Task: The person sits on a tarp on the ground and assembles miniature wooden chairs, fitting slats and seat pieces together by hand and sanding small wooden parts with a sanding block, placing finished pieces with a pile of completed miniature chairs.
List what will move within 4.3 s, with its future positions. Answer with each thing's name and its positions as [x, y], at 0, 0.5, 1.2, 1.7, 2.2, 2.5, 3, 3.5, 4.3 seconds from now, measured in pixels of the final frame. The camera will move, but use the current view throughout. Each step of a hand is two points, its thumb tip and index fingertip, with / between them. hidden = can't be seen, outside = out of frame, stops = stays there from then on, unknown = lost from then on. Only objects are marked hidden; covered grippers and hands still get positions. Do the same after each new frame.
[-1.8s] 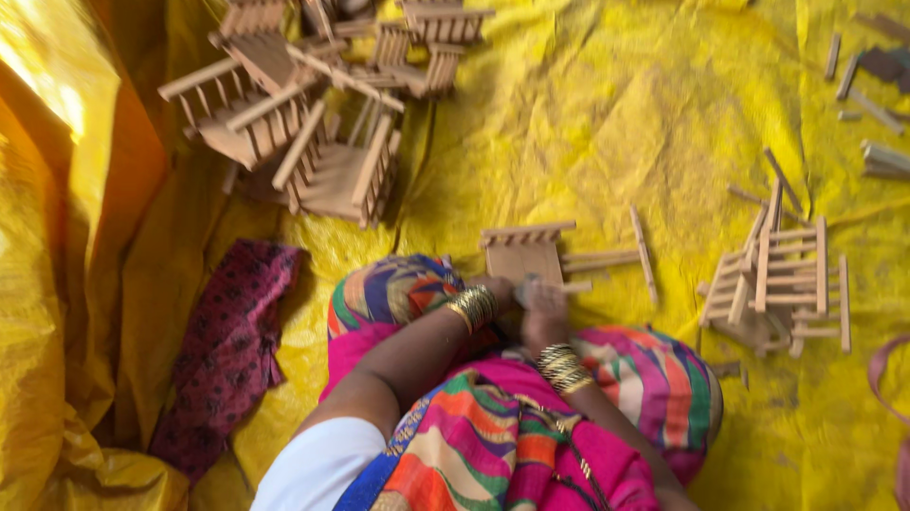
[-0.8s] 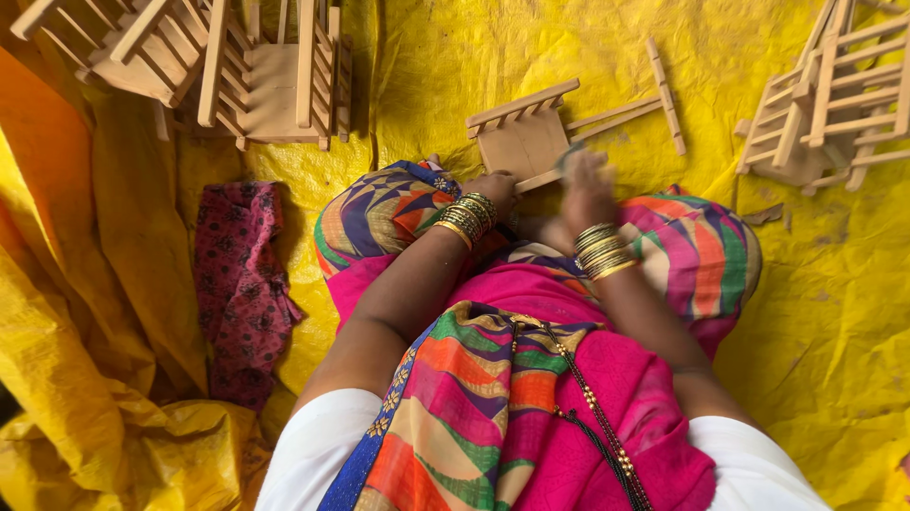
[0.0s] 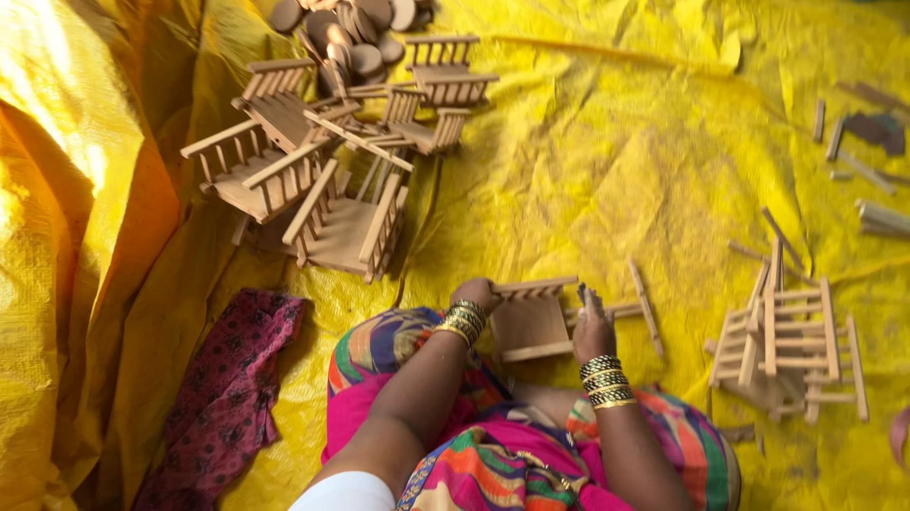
miniature wooden chair frame with long pole: [535, 321] [533, 321] [556, 320] [553, 325] [545, 326] [542, 327] [538, 331] [537, 287] [529, 314]
small grey sanding block: [583, 295] [554, 276] [531, 284] [530, 285] [548, 283] [559, 277] [638, 348] [634, 336] [544, 302]
left hand: [506, 297]/[496, 293] [509, 298]/[504, 295] [514, 299]/[509, 299] [515, 301]/[512, 301] [516, 300]/[513, 300] [515, 300]/[512, 299] [527, 304]/[515, 296] [525, 310]/[523, 299] [521, 299]/[518, 272]
right hand: [579, 307]/[588, 282] [547, 284]/[550, 263] [540, 293]/[539, 270] [533, 291]/[536, 267] [545, 288]/[547, 268] [558, 280]/[564, 258] [632, 352]/[639, 325] [626, 349]/[643, 324] [549, 322]/[546, 295]

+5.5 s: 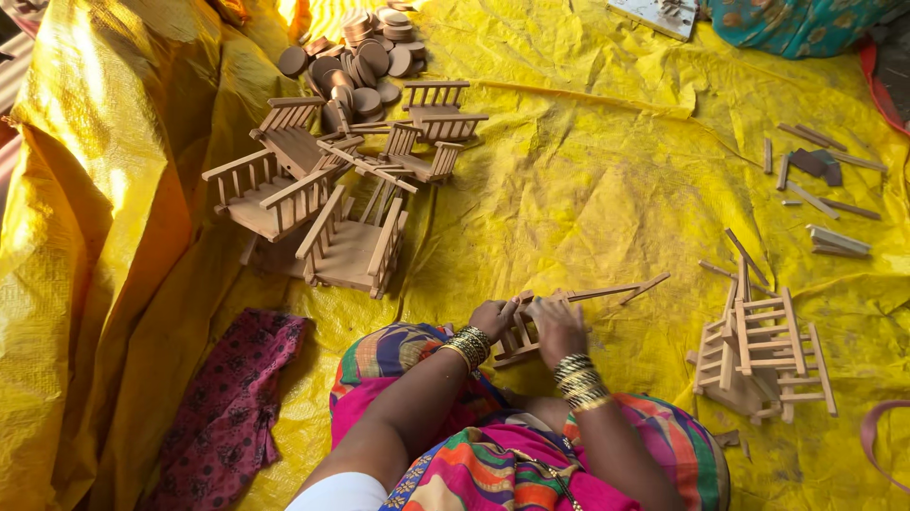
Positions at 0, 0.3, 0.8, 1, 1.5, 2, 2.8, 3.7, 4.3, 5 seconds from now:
miniature wooden chair frame with long pole: [526, 329] [537, 323] [548, 325] [546, 328] [535, 327] [499, 326] [500, 320] [551, 317] stops
small grey sanding block: [533, 330] [533, 332] [520, 350] [514, 357] [509, 343] [504, 330] [491, 330] [535, 336] [576, 319] [528, 339]
left hand: [520, 298]/[517, 314] [524, 301]/[522, 309] [525, 304]/[518, 315] [517, 307]/[515, 306] [508, 301]/[499, 322] [483, 305]/[479, 308] [471, 339]/[464, 313] [525, 327]/[524, 312] [527, 320]/[527, 307] [520, 312]/[524, 301]
right hand: [539, 317]/[533, 301] [535, 342]/[527, 327] [507, 338]/[502, 332] [525, 369]/[511, 354] [486, 350]/[494, 336] [501, 349]/[500, 328] [488, 348]/[493, 322] [535, 351]/[532, 328] [567, 336]/[570, 316] [533, 351]/[530, 329]

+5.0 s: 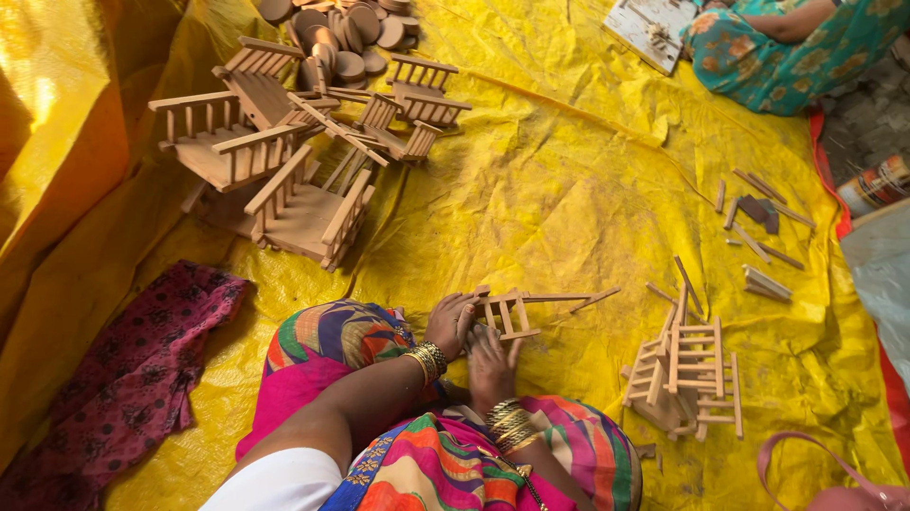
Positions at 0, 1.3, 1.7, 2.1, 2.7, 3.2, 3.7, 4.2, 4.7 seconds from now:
miniature wooden chair frame with long pole: [500, 315] [502, 315] [504, 317] [484, 324] [495, 316] [489, 316] [494, 313] [482, 311] [471, 310]
small grey sanding block: [476, 335] [468, 327] [474, 313] [514, 296] [455, 312] [522, 305] [465, 330] [470, 337] [480, 326]
left hand: [473, 307]/[478, 297] [459, 304]/[463, 292] [457, 301]/[461, 297] [460, 304]/[461, 296] [443, 286]/[460, 286] [459, 292]/[456, 282] [460, 287]/[461, 278] [448, 289]/[450, 282] [442, 286]/[445, 283]
right hand: [480, 347]/[480, 326] [476, 337]/[471, 320] [467, 323]/[468, 304] [501, 306]/[507, 284] [452, 331]/[450, 311] [517, 310]/[513, 301] [457, 343]/[453, 326] [468, 348]/[466, 327] [472, 335]/[469, 322]

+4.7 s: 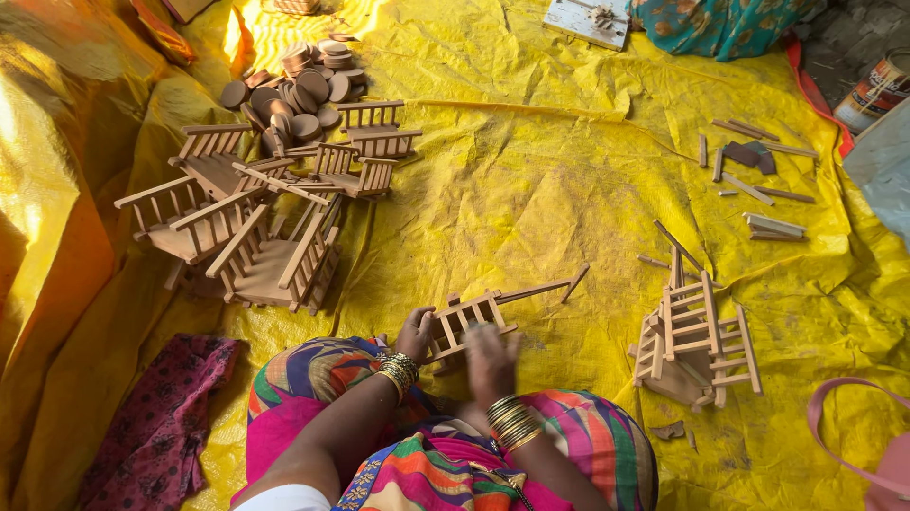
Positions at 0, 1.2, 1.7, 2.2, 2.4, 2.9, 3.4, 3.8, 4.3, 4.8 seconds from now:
miniature wooden chair frame with long pole: [468, 324] [474, 322] [476, 322] [476, 324] [484, 322] [480, 324] [486, 322] [484, 324] [484, 329] [487, 336]
small grey sanding block: [479, 338] [499, 336] [517, 326] [519, 328] [488, 343] [508, 331] [493, 339] [490, 326] [493, 331] [511, 318]
left hand: [433, 307]/[438, 303] [441, 304]/[447, 303] [445, 300]/[450, 302] [447, 302]/[450, 303] [448, 304]/[452, 305] [450, 305]/[453, 307] [452, 305]/[455, 308] [455, 307]/[456, 309] [468, 364]/[452, 307] [470, 385]/[456, 312]
right hand: [473, 348]/[468, 336] [496, 345]/[513, 321] [513, 326]/[518, 310] [507, 332]/[505, 316] [482, 350]/[477, 330] [493, 343]/[494, 323] [471, 376]/[470, 351] [475, 333]/[488, 306] [476, 336]/[493, 311] [496, 311]/[518, 286]

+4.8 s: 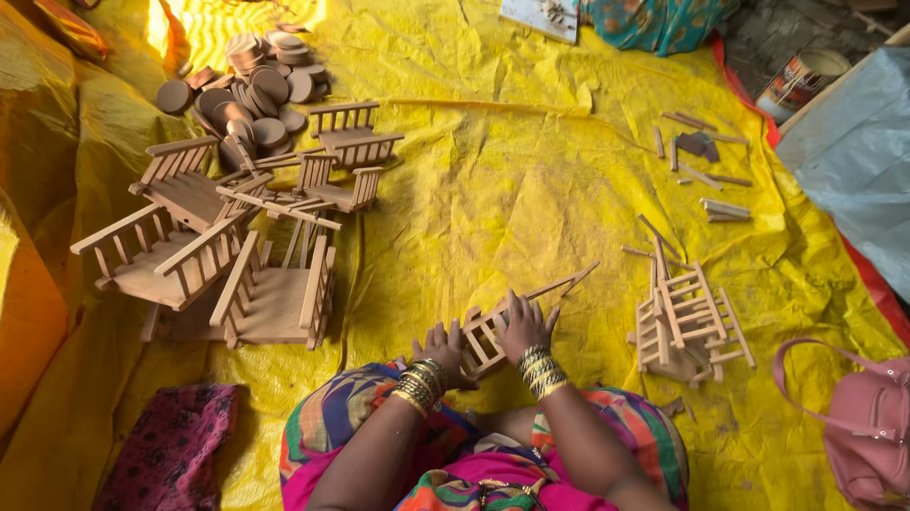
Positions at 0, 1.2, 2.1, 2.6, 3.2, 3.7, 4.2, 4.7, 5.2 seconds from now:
miniature wooden chair frame with long pole: [488, 339] [496, 342] [495, 338] [501, 335] stops
small grey sanding block: [509, 318] [509, 340] [511, 326] [523, 326] [485, 354] [497, 349] [487, 351] stops
left hand: [478, 390]/[453, 318] [484, 385]/[477, 318] [489, 378]/[473, 312] [492, 377]/[476, 311] [489, 380]/[472, 311] [487, 381]/[469, 311] [481, 383]/[467, 313] stops
right hand: [494, 314]/[512, 286] [495, 298]/[509, 272] [491, 332]/[507, 302] [515, 321]/[523, 304] [487, 368]/[478, 349] [502, 365]/[487, 348] [495, 362]/[481, 345] [494, 361]/[482, 344] [484, 366]/[474, 349]

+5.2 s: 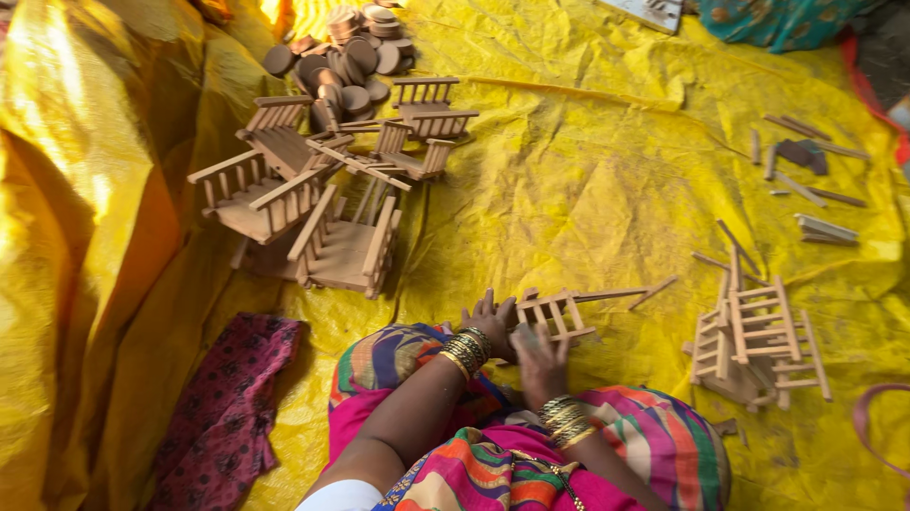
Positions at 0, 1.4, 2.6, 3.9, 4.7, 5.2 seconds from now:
small grey sanding block: [528, 336] [519, 325] [517, 316] [532, 342] [525, 344] [516, 315]
right hand: [526, 350]/[518, 331] [527, 333]/[520, 315] [524, 322]/[514, 307] [539, 356]/[526, 340] [534, 345]/[524, 327] [520, 324]/[515, 303]

